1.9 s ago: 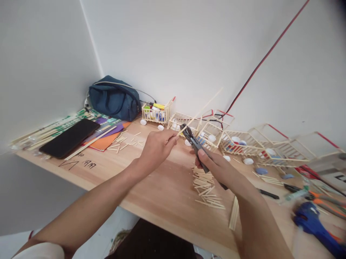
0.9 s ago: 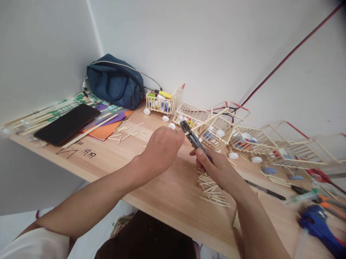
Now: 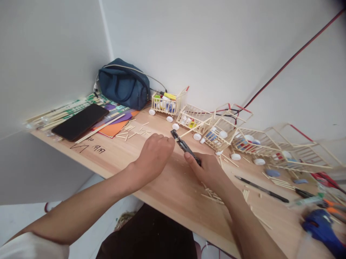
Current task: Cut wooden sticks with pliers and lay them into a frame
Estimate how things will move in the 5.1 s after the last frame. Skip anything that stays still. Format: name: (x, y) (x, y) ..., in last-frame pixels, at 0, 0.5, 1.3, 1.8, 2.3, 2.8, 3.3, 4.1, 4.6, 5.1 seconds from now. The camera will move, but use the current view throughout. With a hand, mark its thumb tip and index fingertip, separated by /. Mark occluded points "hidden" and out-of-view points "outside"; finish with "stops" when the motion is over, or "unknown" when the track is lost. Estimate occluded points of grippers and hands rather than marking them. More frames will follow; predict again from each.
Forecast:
black cutting pliers: (184, 147) (172, 152) (175, 148) (217, 137) (216, 136) (219, 130) (226, 130) (265, 128) (249, 129) (255, 128)
long wooden stick: (196, 127) (182, 131) (186, 138) (186, 138) (186, 138) (202, 147) (209, 149) (238, 144) (233, 140) (235, 139)
short wooden stick: hidden hidden (151, 146) (165, 146) (179, 146) (195, 146) (203, 150) (226, 145) (221, 149) (222, 148)
left hand: (163, 146)/(168, 150) (150, 155)/(155, 156) (147, 150)/(149, 153) (169, 127)/(169, 129) unknown
right hand: (185, 154)/(196, 170) (173, 161)/(180, 174) (177, 157)/(182, 169) (224, 139)/(202, 150) (218, 139)/(201, 150) (203, 143)/(202, 149) (209, 141)/(211, 151) (236, 135)/(235, 145) (226, 138)/(225, 147) (228, 138)/(226, 148)

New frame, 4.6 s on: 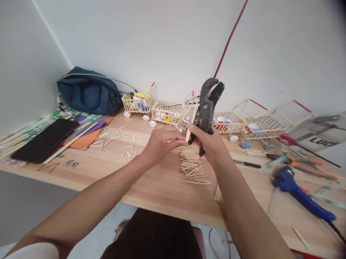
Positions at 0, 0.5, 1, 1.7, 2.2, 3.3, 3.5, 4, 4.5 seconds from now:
black cutting pliers: (206, 112) (208, 109) (210, 109) (202, 112) (202, 114) (183, 131) (182, 131) (179, 132) (174, 131)
long wooden stick: (191, 124) (192, 123) (193, 124) (188, 126) (184, 124) (168, 100) (172, 104) (175, 112) (174, 115)
short wooden stick: (188, 135) (187, 134) (188, 135) (183, 136) (180, 136) (162, 117) (165, 120) hidden hidden
left hand: (189, 143)/(187, 145) (189, 142)/(186, 144) (190, 143)/(189, 144) (188, 135)/(188, 144) (186, 133)/(185, 143) (162, 121)/(163, 132) (163, 125)/(163, 135) (159, 130)/(161, 134) (153, 133)/(159, 135)
right hand: (189, 124)/(192, 133) (189, 124)/(192, 133) (190, 124)/(193, 133) (184, 126)/(188, 135) (183, 127)/(181, 128) (183, 135)/(186, 147) (183, 135)/(181, 144) (179, 136)/(179, 146) (174, 137)/(180, 151)

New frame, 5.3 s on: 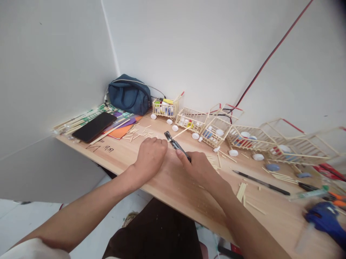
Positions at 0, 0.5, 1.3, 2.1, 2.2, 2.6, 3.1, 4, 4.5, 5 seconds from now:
black cutting pliers: (177, 146) (168, 152) (168, 148) (167, 151) (166, 151) (206, 128) (242, 123) (227, 126) (218, 127) (208, 129)
long wooden stick: (181, 133) (171, 139) (169, 136) (171, 136) (171, 136) (171, 136) (171, 136) (174, 127) (202, 140) (195, 143)
left hand: (159, 147)/(162, 149) (149, 156)/(153, 157) (149, 152)/(153, 153) (150, 155)/(153, 154) (150, 153)/(152, 154) (172, 146)/(170, 152) (206, 152)/(202, 156) (169, 130)/(167, 131) (202, 148)/(197, 148) (199, 151)/(194, 153)
right hand: (177, 151)/(185, 168) (168, 157)/(176, 168) (169, 154)/(175, 163) (167, 157)/(177, 165) (168, 157)/(178, 165) (211, 130)/(195, 145) (253, 123)/(221, 135) (229, 126)/(210, 139) (201, 136)/(201, 142) (195, 140)/(199, 149)

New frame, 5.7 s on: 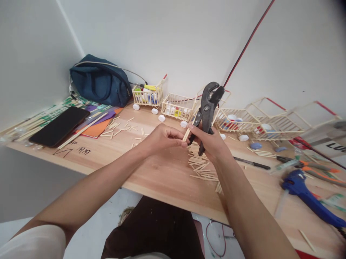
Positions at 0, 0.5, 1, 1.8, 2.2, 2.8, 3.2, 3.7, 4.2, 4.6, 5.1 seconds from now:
black cutting pliers: (207, 113) (200, 114) (199, 117) (172, 132) (162, 135) (147, 145) (141, 148) (139, 149) (137, 147) (136, 146) (143, 140)
long wooden stick: (189, 132) (184, 137) (172, 118) (146, 126) (139, 131) (124, 146) (119, 149) (117, 149) (112, 148) (107, 147) hidden
left hand: (188, 146)/(188, 143) (187, 138)/(189, 144) (175, 132)/(173, 140) (152, 130)/(150, 138) (136, 142)/(142, 144) (124, 153)/(132, 156) (119, 158)/(127, 159) (116, 160)/(122, 160) (117, 154)/(120, 158) (117, 153)/(120, 157) (118, 153)/(120, 160)
right hand: (189, 125)/(192, 132) (185, 129)/(189, 138) (191, 123)/(188, 134) (173, 139)/(174, 150) (163, 144)/(167, 154) (149, 153)/(164, 167) (144, 153)/(157, 167) (141, 154)/(155, 164) (138, 154)/(152, 160) (134, 154)/(154, 161) (142, 146)/(159, 157)

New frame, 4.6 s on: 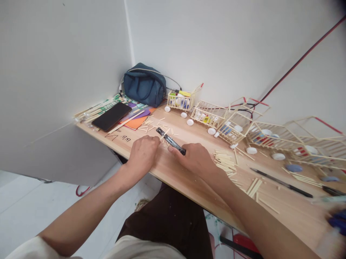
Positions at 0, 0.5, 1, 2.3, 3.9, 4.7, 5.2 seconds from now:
black cutting pliers: (170, 141) (175, 137) (242, 115) outside (328, 115) (345, 118) outside
long wooden stick: hidden hidden hidden hidden (169, 111) (271, 130) (274, 130)
left hand: (155, 144)/(154, 148) (155, 144)/(154, 150) (190, 174)/(185, 183) (228, 183)/(229, 174) (167, 121)/(163, 121) (218, 146)/(220, 149) (221, 144)/(224, 147)
right hand: (170, 147)/(182, 158) (176, 142)/(186, 156) (252, 115)/(226, 134) outside/(315, 130) (318, 116)/(274, 126) (298, 116)/(284, 125) (299, 118)/(288, 125)

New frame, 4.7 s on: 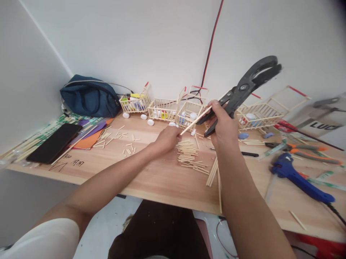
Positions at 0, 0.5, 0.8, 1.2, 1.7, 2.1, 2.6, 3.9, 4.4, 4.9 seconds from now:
black cutting pliers: (241, 91) (243, 92) (227, 95) (209, 100) (209, 102) (207, 102) (206, 103) (186, 113) stops
long wooden stick: (203, 114) (205, 114) (198, 118) (189, 123) (187, 125) (186, 125) (186, 123) (175, 120) stops
short wooden stick: hidden hidden (178, 134) (178, 139) (180, 138) (180, 137) (178, 136) (171, 131) stops
left hand: (178, 139)/(180, 142) (179, 137)/(184, 139) (180, 138)/(179, 139) (179, 142)/(178, 144) (180, 144)/(179, 145) (180, 143)/(179, 144) (181, 142)/(177, 144) (171, 133)/(171, 136) (173, 135)/(171, 137) (175, 135)/(172, 137)
right hand: (214, 98)/(211, 107) (215, 99)/(214, 106) (203, 104)/(204, 111) (192, 111)/(194, 118) (192, 112)/(194, 120) (191, 112)/(192, 120) (190, 111)/(192, 120) (172, 123)/(181, 132) (171, 125)/(178, 129) (173, 124)/(180, 132)

